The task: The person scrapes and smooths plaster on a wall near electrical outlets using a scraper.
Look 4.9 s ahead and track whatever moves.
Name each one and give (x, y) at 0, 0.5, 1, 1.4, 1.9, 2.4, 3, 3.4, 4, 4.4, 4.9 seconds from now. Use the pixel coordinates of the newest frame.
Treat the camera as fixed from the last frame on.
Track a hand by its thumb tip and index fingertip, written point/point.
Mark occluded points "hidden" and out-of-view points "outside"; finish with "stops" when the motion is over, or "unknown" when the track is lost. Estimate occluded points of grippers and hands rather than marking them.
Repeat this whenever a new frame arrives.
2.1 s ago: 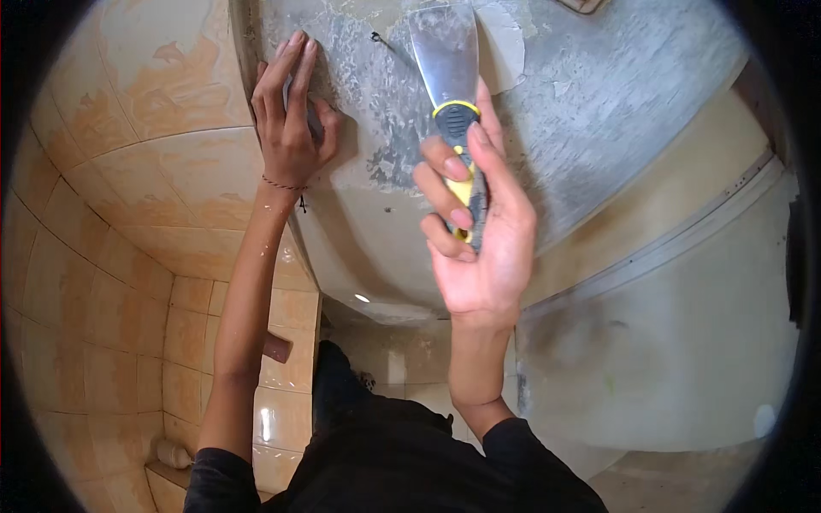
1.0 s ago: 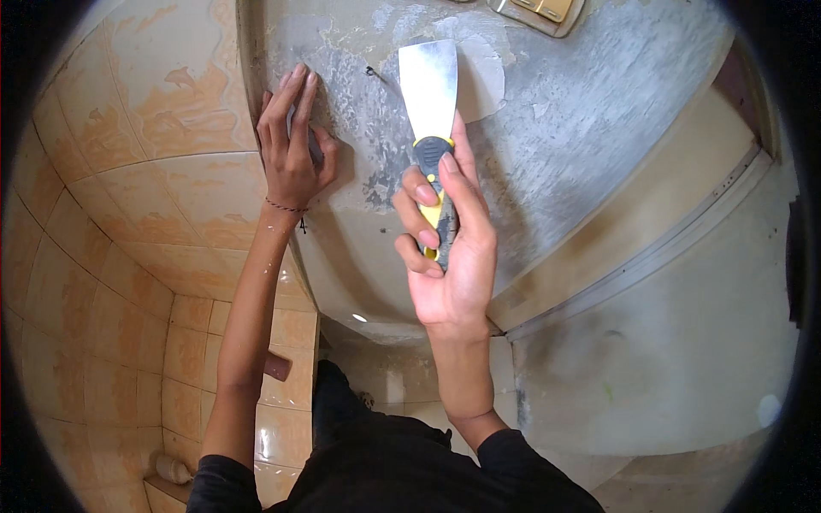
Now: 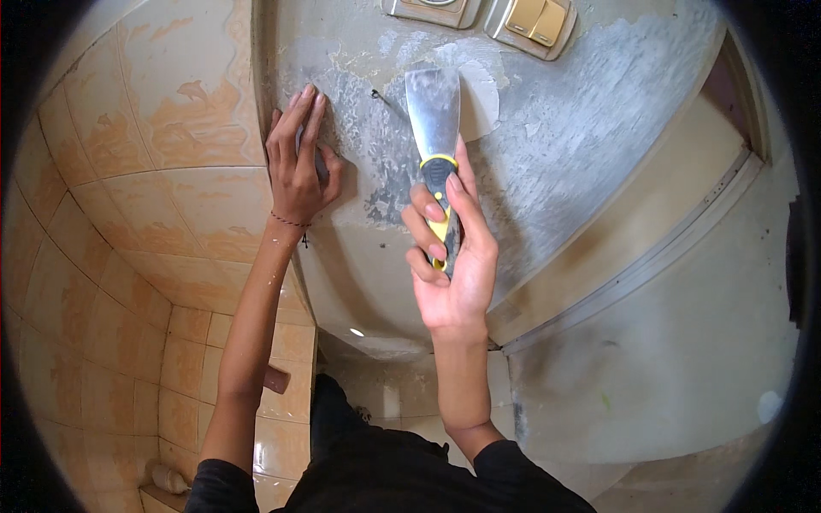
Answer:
metal scraper with yellow and grey handle: (439, 165) (429, 172) (428, 170) (432, 181) (419, 180) (442, 176) (443, 172) (425, 168) (431, 174) (426, 168) (432, 166)
right hand: (458, 181)/(452, 139) (446, 187)/(441, 144) (450, 187)/(443, 145) (453, 194)/(442, 153) (440, 187)/(420, 148) (471, 183)/(438, 147) (469, 173)/(450, 169) (455, 172)/(433, 167) (460, 179)/(437, 165) (455, 174)/(431, 166) (462, 172)/(437, 163)

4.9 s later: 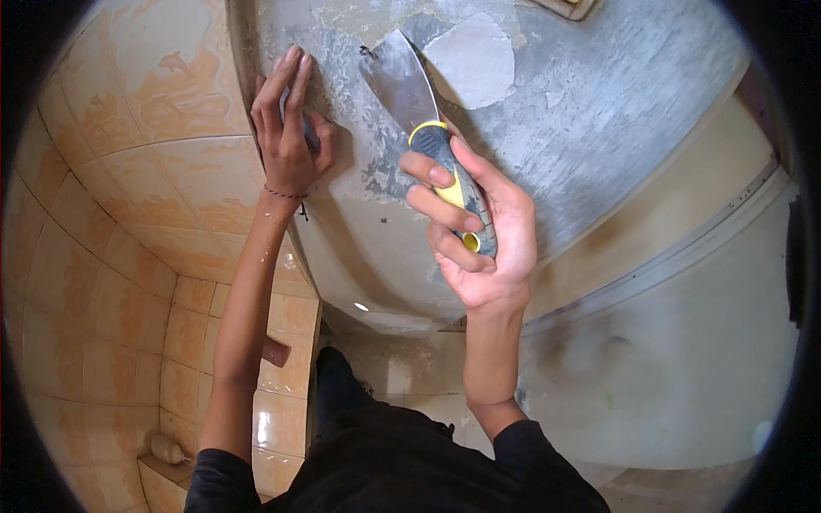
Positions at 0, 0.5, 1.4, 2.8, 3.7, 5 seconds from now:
metal scraper with yellow and grey handle: (431, 136) (438, 172) (423, 178) (407, 167) (402, 172) (400, 172)
right hand: (467, 144)/(437, 132) (468, 176)/(436, 138) (453, 187)/(428, 168) (443, 176)/(426, 183) (436, 181)/(426, 212) (433, 178)/(421, 202)

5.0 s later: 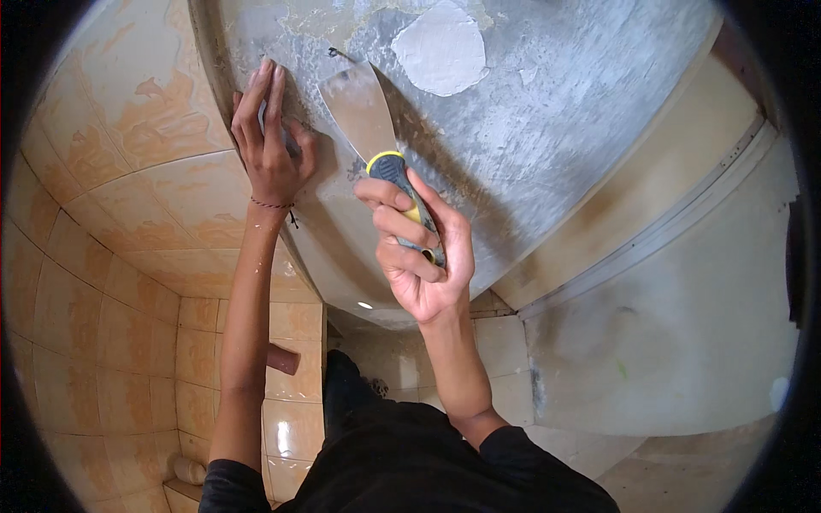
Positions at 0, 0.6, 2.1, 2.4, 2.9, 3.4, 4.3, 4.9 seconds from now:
metal scraper with yellow and grey handle: (386, 164) (385, 161) (385, 162) (385, 161) (439, 185) (437, 136) (413, 204) (514, 145)
right hand: (419, 167)/(410, 191) (420, 166)/(414, 196) (419, 169)/(408, 193) (420, 170)/(411, 189) (432, 216)/(441, 160) (436, 180)/(423, 124) (425, 219)/(439, 174) (537, 88)/(543, 74)

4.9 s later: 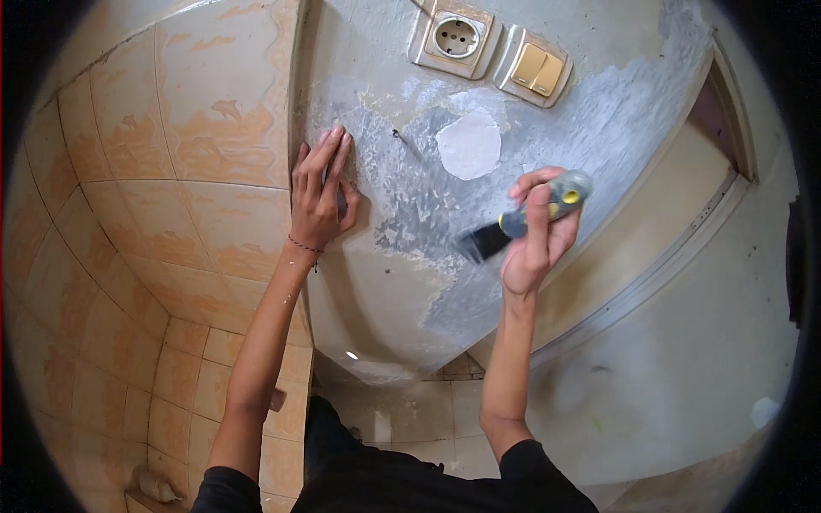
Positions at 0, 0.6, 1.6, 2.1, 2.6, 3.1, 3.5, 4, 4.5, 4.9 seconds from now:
metal scraper with yellow and grey handle: (516, 223) (532, 132) (550, 134) (523, 154) (449, 211) (485, 202) (457, 282) (441, 230) (446, 213) (450, 210)
left hand: (338, 181)/(346, 135) (338, 184)/(346, 139) (338, 182)/(347, 138) (337, 182)/(343, 138) (336, 185)/(341, 139) (337, 185)/(342, 140) (342, 181)/(348, 131) (367, 178)/(370, 129) (383, 178)/(385, 132) (382, 180)/(388, 135)
right hand: (536, 184)/(540, 172) (602, 85)/(577, 120) (605, 92)/(590, 121) (554, 134)/(520, 110) (451, 152)/(475, 121) (530, 210)/(530, 220) (488, 291)/(445, 258) (464, 249)/(447, 202) (464, 222)/(458, 192) (468, 218)/(466, 184)

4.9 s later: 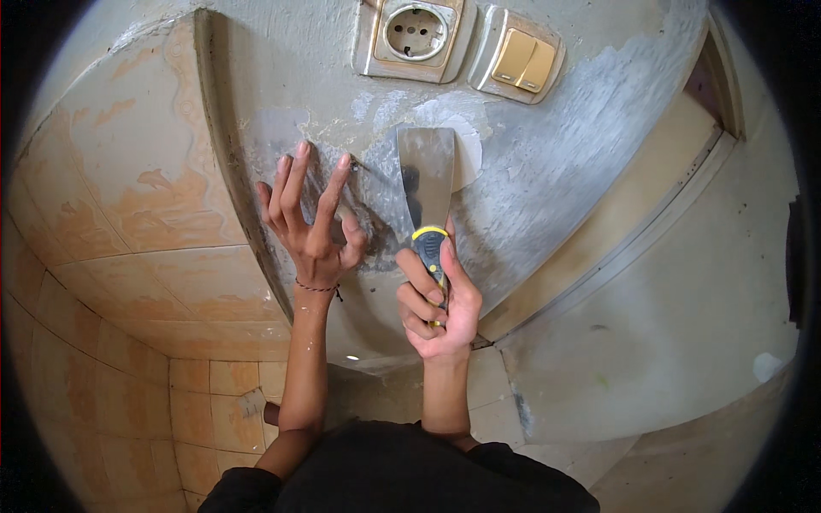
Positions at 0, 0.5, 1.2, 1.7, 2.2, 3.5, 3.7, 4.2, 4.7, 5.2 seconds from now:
metal scraper with yellow and grey handle: (430, 237) (429, 235) (413, 238) (411, 236) (413, 239) (403, 241) (404, 239) (402, 243) (416, 242) (413, 240)
left hand: (347, 212)/(343, 159) (346, 212)/(338, 158) (343, 214)/(338, 162) (338, 212)/(331, 158) (337, 216)/(331, 160) (335, 215)/(323, 161) (334, 214)/(321, 162) (336, 216)/(326, 162) stops
right hand: (450, 243)/(443, 205) (451, 239)/(445, 202) (435, 245)/(427, 219) (433, 244)/(425, 207) (433, 245)/(424, 202) (429, 245)/(403, 200) (427, 245)/(402, 199) (425, 248)/(404, 206) (436, 247)/(427, 207) (435, 246)/(426, 217)

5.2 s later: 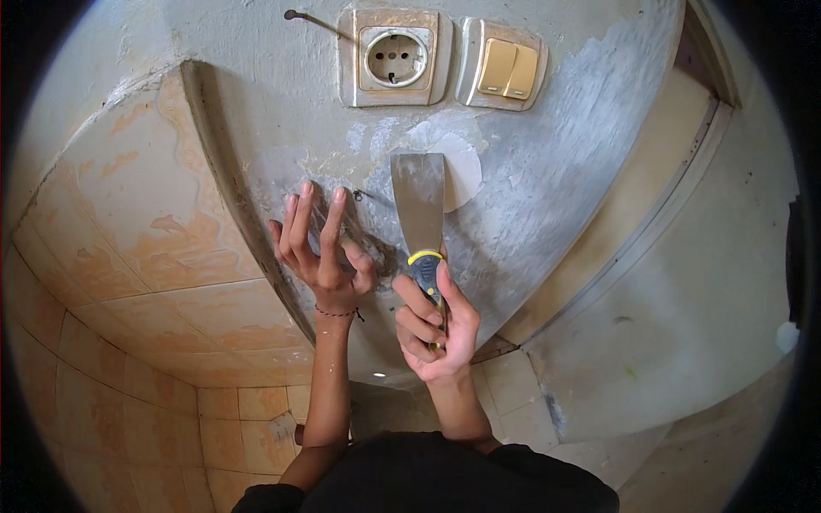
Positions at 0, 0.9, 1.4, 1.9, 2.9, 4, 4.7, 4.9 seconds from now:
metal scraper with yellow and grey handle: (425, 260) (430, 257) (434, 245) (446, 252) stops
right hand: (447, 263)/(434, 237) (454, 259)/(439, 240) (459, 251)/(445, 224) (469, 256)/(458, 231) (465, 261)/(452, 220) (463, 258)/(450, 232) (461, 252)/(449, 217) (462, 255)/(449, 222)

